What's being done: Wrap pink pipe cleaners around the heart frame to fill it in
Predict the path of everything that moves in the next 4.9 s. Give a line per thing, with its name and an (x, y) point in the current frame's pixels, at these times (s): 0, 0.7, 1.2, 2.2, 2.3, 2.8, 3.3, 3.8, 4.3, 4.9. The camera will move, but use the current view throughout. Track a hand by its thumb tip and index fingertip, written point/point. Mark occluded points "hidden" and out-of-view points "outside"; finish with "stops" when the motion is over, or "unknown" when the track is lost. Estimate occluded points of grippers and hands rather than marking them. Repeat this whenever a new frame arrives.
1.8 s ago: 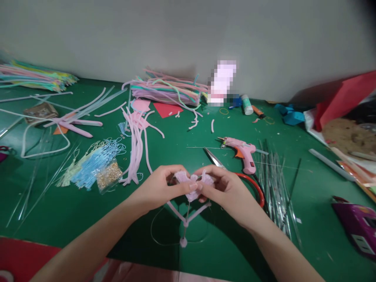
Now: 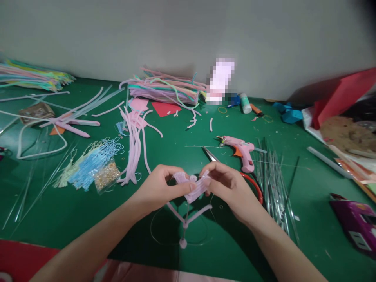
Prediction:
right hand: (203, 181)/(204, 180) (201, 166)/(207, 177) (200, 184)/(202, 183) (199, 178)/(204, 183) (196, 180)/(198, 184) (197, 176)/(203, 187) (201, 178)/(204, 176) (209, 186)/(202, 179) (205, 174)/(204, 183) (199, 181)/(203, 185)

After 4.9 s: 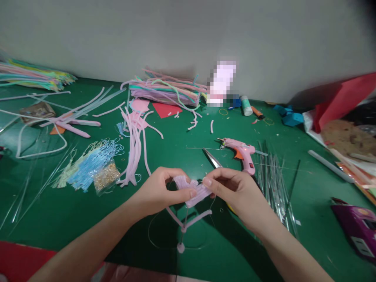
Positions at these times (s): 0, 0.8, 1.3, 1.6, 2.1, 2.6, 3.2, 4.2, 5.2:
wire heart frame wrapped with pink pipe cleaners: (187, 208) (187, 206) (188, 206) (189, 206) (188, 186) (200, 186) (191, 192) (193, 196) (201, 209)
left hand: (198, 193)/(193, 193) (194, 189)/(190, 190) (193, 190)/(191, 190) (193, 190)/(189, 191) (180, 157)/(192, 169) (180, 158)/(179, 148) (195, 172)/(193, 172) (197, 177)/(192, 180) (206, 190)/(201, 190)
right hand: (199, 184)/(204, 188) (191, 190)/(197, 192) (196, 186)/(197, 194) (192, 186)/(198, 191) (177, 199)/(193, 165) (207, 172)/(200, 168) (207, 171)/(206, 166) (223, 169)/(215, 162) (199, 175)/(198, 182)

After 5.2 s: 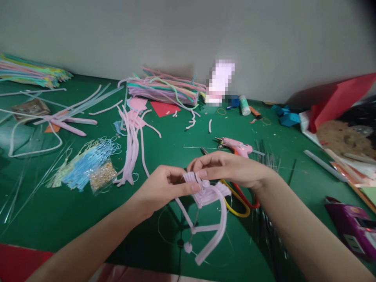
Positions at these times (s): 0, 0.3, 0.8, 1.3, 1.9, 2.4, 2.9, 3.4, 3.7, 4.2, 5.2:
wire heart frame wrapped with pink pipe cleaners: (198, 208) (197, 207) (194, 205) (191, 203) (190, 203) (189, 205) (191, 208) (191, 212) (195, 210) (194, 209) (191, 210)
left hand: (203, 190)/(198, 189) (202, 189)/(197, 190) (194, 188)/(193, 188) (199, 193)/(196, 192) (196, 190)/(193, 197) (197, 191)/(198, 193) (198, 191)/(199, 196) (198, 198)/(196, 196) (201, 196)/(197, 196) (204, 194)/(205, 191) (199, 198)/(197, 198)
right hand: (196, 175)/(195, 181) (195, 174)/(198, 179) (205, 171)/(195, 180) (199, 190)/(198, 190) (197, 180)/(197, 189) (211, 196)/(200, 199) (211, 200)/(197, 204) (210, 199)/(201, 203) (215, 206)/(208, 189) (235, 216)/(212, 203) (205, 196)/(199, 197)

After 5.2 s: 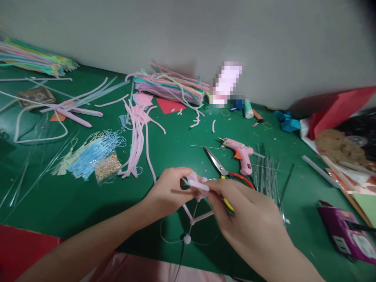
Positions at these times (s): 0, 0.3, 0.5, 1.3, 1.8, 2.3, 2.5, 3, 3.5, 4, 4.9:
left hand: (203, 191)/(201, 192) (203, 189)/(198, 188) (205, 188)/(199, 184) (203, 178)/(203, 183) (198, 185)/(194, 190) (205, 183)/(199, 187) (201, 186)/(193, 190) (209, 182)/(204, 188) (205, 188)/(201, 191) stops
right hand: (211, 189)/(205, 190) (200, 181)/(193, 171) (212, 199)/(211, 186) (213, 179)/(210, 184) (212, 178)/(212, 183) (209, 178)/(208, 184) (210, 179)/(210, 184) (214, 180)/(214, 185) (214, 175)/(216, 182) (217, 179)/(215, 185) (221, 181)/(214, 173)

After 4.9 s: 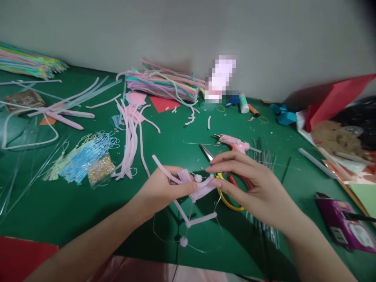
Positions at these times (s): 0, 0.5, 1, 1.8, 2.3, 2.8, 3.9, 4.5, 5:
wire heart frame wrapped with pink pipe cleaners: (192, 202) (195, 200) (190, 200) (183, 198) (184, 193) (183, 194) (188, 199) stops
left hand: (202, 185)/(194, 189) (204, 190)/(198, 188) (194, 178)/(192, 173) (187, 161)/(173, 174) (187, 175)/(183, 171) (188, 170)/(185, 170) (196, 194)/(194, 180) (197, 185)/(194, 183) (200, 188)/(196, 189)
right hand: (215, 179)/(207, 171) (215, 172)/(208, 174) (197, 179)/(198, 185) (187, 176)/(187, 186) (196, 171)/(195, 167) (200, 177)/(197, 177) (193, 170)/(188, 166) (212, 178)/(210, 175) (216, 171)/(214, 173)

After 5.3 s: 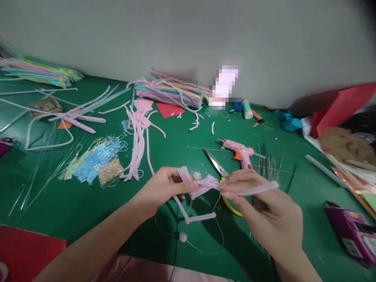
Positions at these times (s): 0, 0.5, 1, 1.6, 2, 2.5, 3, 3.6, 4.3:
wire heart frame wrapped with pink pipe cleaners: (192, 201) (191, 203) (191, 203) (195, 204) (195, 201) (196, 199) (195, 200) (193, 205) (199, 204)
left hand: (202, 185)/(198, 189) (201, 191)/(198, 189) (202, 199)/(196, 194) (191, 192)/(198, 196) (192, 197)/(200, 196) (191, 186)/(195, 191) (186, 187)/(189, 193) (190, 175)/(190, 169) (196, 162)/(193, 171)
right hand: (226, 192)/(222, 195) (212, 218)/(197, 219) (214, 181)/(213, 165) (200, 184)/(199, 193) (198, 183)/(198, 195) (200, 177)/(202, 191) (195, 182)/(197, 192) (196, 185)/(195, 193) (199, 183)/(203, 197)

